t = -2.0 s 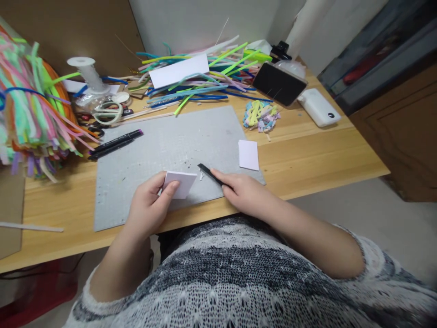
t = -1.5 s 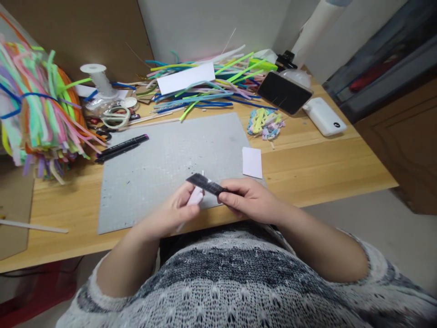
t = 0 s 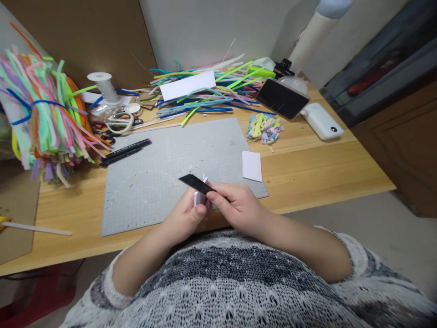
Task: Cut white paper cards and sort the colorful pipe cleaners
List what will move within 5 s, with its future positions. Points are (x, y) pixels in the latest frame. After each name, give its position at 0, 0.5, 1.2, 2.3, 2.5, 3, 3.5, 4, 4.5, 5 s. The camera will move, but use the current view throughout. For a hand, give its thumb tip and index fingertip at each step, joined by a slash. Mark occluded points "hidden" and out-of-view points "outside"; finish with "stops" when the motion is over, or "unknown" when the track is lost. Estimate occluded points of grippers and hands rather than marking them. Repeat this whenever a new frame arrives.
white square card: (199, 199) (199, 199) (196, 204) (198, 203) (200, 202) (199, 205) (200, 208) (200, 217) (193, 206) (179, 190)
black utility knife: (212, 192) (223, 188) (230, 180) (224, 195) (220, 211) (219, 212) (221, 213) (227, 200) (239, 182) (235, 172)
left hand: (206, 207)/(212, 196) (213, 210)/(208, 182) (210, 226)/(205, 186) (213, 223)/(198, 188) (214, 227)/(203, 192) (217, 239)/(202, 194) (219, 245)/(203, 196) (218, 248)/(202, 197) (201, 225)/(194, 188) (165, 174)/(182, 170)
right hand: (210, 192)/(212, 203) (219, 194)/(220, 201) (224, 185)/(229, 196) (228, 205)/(211, 190) (227, 219)/(209, 212) (230, 217)/(211, 213) (232, 218)/(213, 214) (229, 207)/(214, 197) (235, 185)/(225, 171) (228, 161)/(225, 148)

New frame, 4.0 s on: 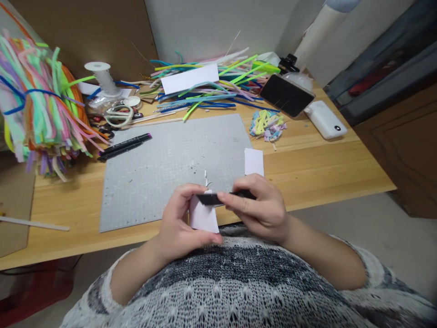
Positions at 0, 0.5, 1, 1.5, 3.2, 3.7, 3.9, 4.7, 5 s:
white square card: (203, 214) (196, 203) (180, 186) (181, 189) (248, 172) (215, 125) (206, 141) (141, 203) (202, 151)
black utility knife: (231, 197) (243, 179) (238, 170) (230, 160) (238, 161) stops
left hand: (222, 246)/(206, 193) (205, 222)/(197, 184) (167, 170)/(184, 166) (172, 165)/(183, 177) (96, 240)/(81, 211) (129, 226)/(123, 206) (124, 227)/(119, 208) (79, 251)/(60, 228) (217, 229)/(216, 198)
right hand: (233, 204)/(218, 194) (239, 182)/(229, 168) (230, 158)/(228, 144) (221, 146)/(223, 126) (246, 176)/(244, 167) (217, 130)/(210, 118) (210, 147)/(202, 132) (149, 208)/(137, 184) (204, 155)/(210, 135)

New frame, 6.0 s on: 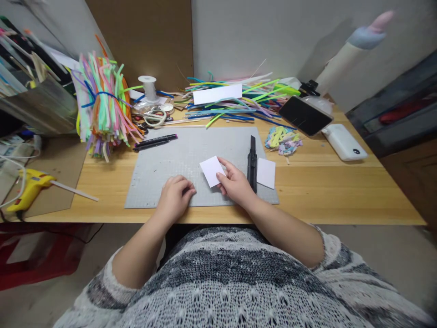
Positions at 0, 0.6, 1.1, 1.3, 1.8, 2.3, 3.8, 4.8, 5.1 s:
white square card: (213, 171) (213, 171) (213, 171) (213, 171) (213, 171) (213, 168) (207, 159) (205, 161) (205, 162)
black utility knife: (252, 165) (252, 165) (252, 165) (252, 165) (252, 165) (252, 165) (250, 154) (215, 168) (216, 165)
left hand: (194, 189)/(193, 192) (192, 190)/(195, 191) (192, 191)/(193, 189) (194, 189)/(194, 191) (193, 192)/(191, 196) (139, 188)/(122, 165) (205, 157)/(198, 158) (208, 153)/(212, 154) (211, 154)/(214, 155)
right hand: (216, 174)/(216, 158) (217, 175)/(216, 158) (217, 175)/(216, 158) (217, 175)/(215, 158) (217, 175)/(216, 158) (217, 175)/(216, 158) (245, 153)/(246, 144) (221, 182)/(209, 158) (220, 180)/(211, 155)

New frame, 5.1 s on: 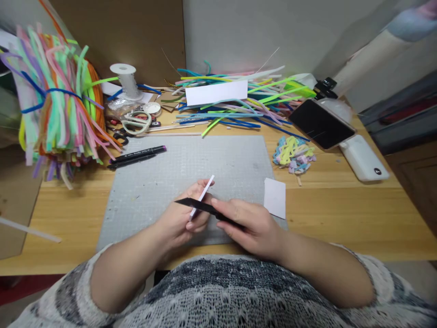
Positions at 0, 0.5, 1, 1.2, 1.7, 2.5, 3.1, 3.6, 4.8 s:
white square card: (202, 197) (202, 202) (201, 206) (203, 207) (205, 196) (194, 190) (193, 190) (191, 197) (192, 206)
black utility knife: (218, 213) (234, 189) (231, 201) (253, 188) (251, 184) (232, 191) (225, 194) (227, 195) (229, 201)
left hand: (211, 188)/(214, 185) (207, 187)/(213, 186) (203, 187)/(202, 178) (204, 189)/(204, 180) (208, 199)/(192, 166) (195, 194)/(197, 191) (194, 198)/(196, 191) (193, 200)/(192, 197) (197, 207)/(194, 210)
right hand: (223, 226)/(212, 201) (231, 200)/(230, 169) (236, 208)/(223, 188) (248, 175)/(239, 172) (249, 170)/(241, 185) (232, 207)/(226, 173) (234, 214)/(216, 194) (240, 213)/(219, 199) (240, 217)/(220, 210)

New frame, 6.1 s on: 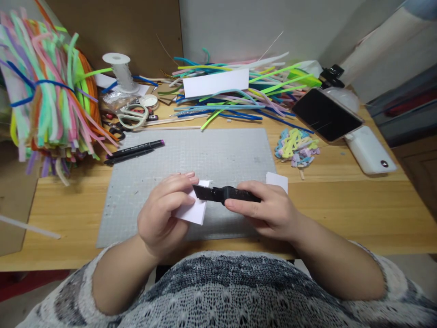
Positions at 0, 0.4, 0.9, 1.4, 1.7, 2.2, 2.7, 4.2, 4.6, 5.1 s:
white square card: (194, 204) (190, 204) (191, 212) (188, 211) (189, 221) (184, 191) (214, 207) (208, 230) (206, 227) (196, 179)
black utility knife: (232, 195) (233, 191) (230, 203) (228, 201) (234, 183) (244, 185) (246, 189) (241, 207) (241, 186) (251, 188)
left hand: (192, 207)/(196, 203) (193, 209)/(191, 210) (191, 214)/(191, 213) (192, 214)/(191, 212) (194, 220)/(190, 225) (193, 197)/(190, 187) (215, 195)/(221, 198) (215, 226)/(216, 227) (213, 220)/(210, 224) (197, 176)/(198, 176)
right hand: (247, 207)/(222, 205) (246, 201)/(224, 193) (246, 217)/(223, 217) (241, 214)/(220, 214) (241, 201)/(226, 185) (240, 201)/(237, 170) (233, 194)/(233, 187) (242, 220)/(228, 198) (237, 189)/(230, 185) (243, 173)/(234, 171)

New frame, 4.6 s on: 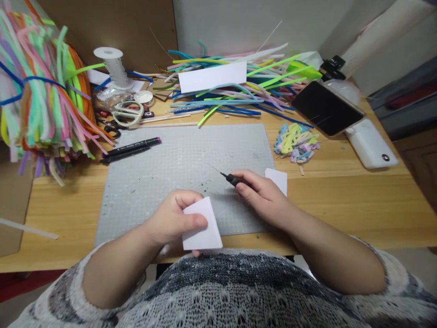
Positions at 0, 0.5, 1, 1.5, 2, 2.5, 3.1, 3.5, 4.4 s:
white square card: (202, 225) (193, 177) (192, 172) (196, 176) (202, 178) (212, 190) (207, 178) stops
black utility knife: (238, 183) (249, 184) (256, 165) (249, 144) (245, 147) stops
left hand: (209, 218)/(207, 222) (194, 173)/(195, 174) (194, 171)/(195, 163) (200, 176)/(202, 170) (197, 184)/(204, 178) (189, 170)/(195, 179) (208, 192)/(208, 166) (206, 192)/(207, 170) (207, 190)/(207, 169)
right hand: (234, 186)/(228, 182) (241, 170)/(232, 167) (252, 156)/(245, 156) (245, 155)/(252, 126) (218, 197)/(205, 168) (220, 183)/(221, 182) (218, 182)/(213, 169) (220, 180)/(219, 164) (231, 183)/(226, 176)

